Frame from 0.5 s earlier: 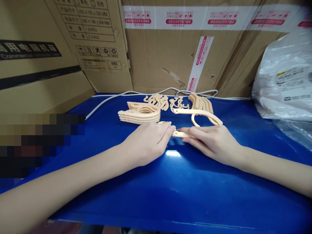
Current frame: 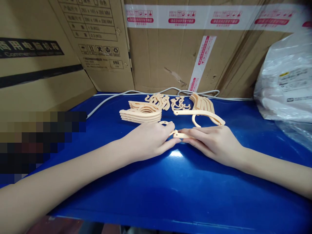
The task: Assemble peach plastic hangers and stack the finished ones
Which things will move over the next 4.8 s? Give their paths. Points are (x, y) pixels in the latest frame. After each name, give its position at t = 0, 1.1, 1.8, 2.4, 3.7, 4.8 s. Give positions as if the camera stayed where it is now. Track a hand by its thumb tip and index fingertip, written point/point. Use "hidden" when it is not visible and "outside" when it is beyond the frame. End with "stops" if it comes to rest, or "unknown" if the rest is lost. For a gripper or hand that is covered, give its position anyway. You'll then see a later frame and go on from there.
peach folding hanger body: (200, 119) (195, 124) (195, 124) (195, 123) (193, 128) (197, 129)
small peach plastic hook piece: (173, 133) hidden hidden hidden (177, 153) (179, 122)
left hand: (179, 139)/(167, 138) (174, 137)/(165, 137) (172, 141)/(164, 142) (172, 142)/(164, 143) (179, 156)/(170, 154) (173, 140)/(178, 140)
right hand: (187, 140)/(180, 134) (185, 141)/(179, 140) (184, 143)/(180, 142) (185, 143)/(182, 144) (195, 117)/(189, 124) (196, 115)/(191, 114)

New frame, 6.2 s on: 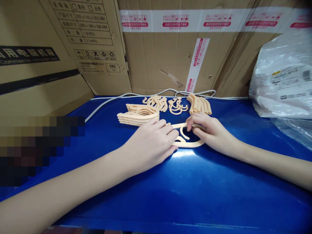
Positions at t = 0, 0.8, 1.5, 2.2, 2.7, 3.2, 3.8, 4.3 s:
peach folding hanger body: (188, 135) (202, 160) (203, 164) (197, 160) (190, 155) (186, 152) (185, 146) (175, 141)
small peach plastic hook piece: (159, 125) (159, 125) (166, 134) (201, 120) (213, 133) (201, 120) (196, 128) (194, 125)
left hand: (178, 144)/(171, 141) (192, 177)/(184, 166) (188, 181)/(194, 175) (177, 166)/(181, 168) (183, 152)/(174, 154) (182, 154)/(171, 155) (182, 155)/(175, 147) (174, 141)/(168, 140)
right hand: (195, 129)/(190, 133) (185, 138)/(172, 125) (181, 136)/(177, 130) (210, 103)/(212, 100) (197, 107)/(200, 104) (188, 124)/(188, 115) (186, 127)/(185, 121) (187, 127)/(182, 119)

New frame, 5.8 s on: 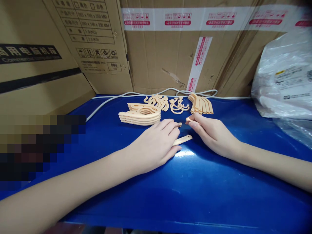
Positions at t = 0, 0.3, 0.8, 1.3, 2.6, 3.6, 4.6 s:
peach folding hanger body: (178, 138) (178, 134) (179, 128) (178, 129) (179, 132) (181, 134) (179, 131)
small peach plastic hook piece: (189, 120) (189, 120) (190, 120) (194, 124) hidden hidden (197, 129)
left hand: (183, 147)/(177, 140) (181, 138)/(179, 136) (181, 131)/(178, 136) (180, 132)/(179, 135) (180, 137)/(180, 138) (180, 140)/(184, 134) (179, 137)/(180, 137)
right hand: (190, 123)/(189, 128) (190, 122)/(188, 122) (193, 119)/(190, 122) (188, 127)/(187, 128) (189, 135)/(197, 137) (190, 137)/(191, 132) (187, 133)/(199, 138)

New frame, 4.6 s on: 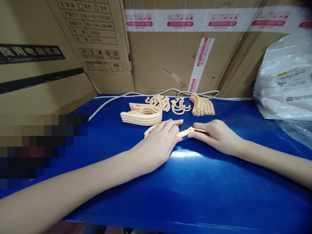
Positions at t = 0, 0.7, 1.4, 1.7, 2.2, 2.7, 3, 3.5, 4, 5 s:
peach folding hanger body: (180, 132) (182, 132) (182, 133) (182, 134) (182, 135) (182, 135) (182, 136) (187, 145) (179, 147) (175, 148)
small peach plastic hook piece: (199, 130) (200, 132) (202, 135) (202, 137) (202, 138) (202, 139) (202, 139) (211, 152) (214, 155) (199, 151)
left hand: (181, 138)/(181, 138) (182, 139)/(184, 137) (181, 139)/(185, 136) (181, 140)/(185, 135) (180, 140)/(186, 136) (181, 139)/(185, 135) (181, 139)/(184, 136) (190, 147)/(185, 153) (182, 143)/(181, 129) (176, 136)/(179, 124)
right hand: (189, 134)/(200, 139) (191, 136)/(203, 139) (191, 136)/(201, 138) (191, 138)/(204, 141) (190, 140)/(207, 142) (189, 140)/(209, 143) (189, 141)/(210, 143) (196, 158)/(214, 154) (201, 176)/(206, 155) (190, 163)/(187, 155)

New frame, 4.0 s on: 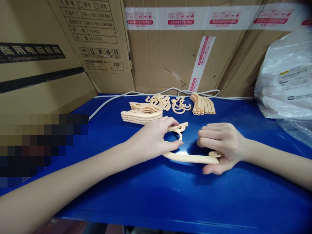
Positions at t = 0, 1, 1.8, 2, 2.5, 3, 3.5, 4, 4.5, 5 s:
peach folding hanger body: (179, 146) (175, 147) (175, 143) (175, 142) (173, 138) (174, 139) (180, 139) (195, 144) (195, 150) (186, 125)
small peach plastic hook piece: (214, 154) (200, 150) (195, 149) (191, 144) (185, 134) (184, 134) (182, 139) (180, 146) (178, 152) (171, 130)
left hand: (182, 142)/(182, 128) (177, 135)/(179, 123) (175, 136)/(177, 130) (176, 136)/(177, 130) (165, 130)/(176, 129) (164, 131)/(176, 130) (165, 132)/(183, 132) (183, 143)/(188, 129) (192, 170)/(191, 131) (183, 140)/(182, 109)
right hand: (202, 175)/(207, 154) (190, 162)/(188, 154) (189, 161)/(185, 155) (186, 154)/(183, 147) (183, 145)/(183, 135) (189, 141)/(182, 134) (195, 128)/(189, 127) (186, 136)/(186, 127) (192, 128)/(189, 124) (197, 118)/(196, 128)

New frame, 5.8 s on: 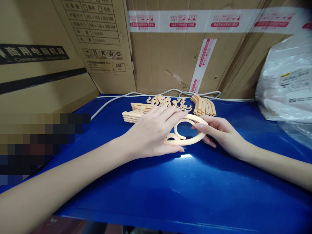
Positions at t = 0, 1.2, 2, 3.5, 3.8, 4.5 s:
peach folding hanger body: (186, 129) (143, 106) (145, 108) stops
left hand: (182, 147)/(187, 117) (142, 115)/(148, 96) (145, 120)/(150, 96) stops
right hand: (194, 125)/(196, 133) (187, 142)/(178, 137) stops

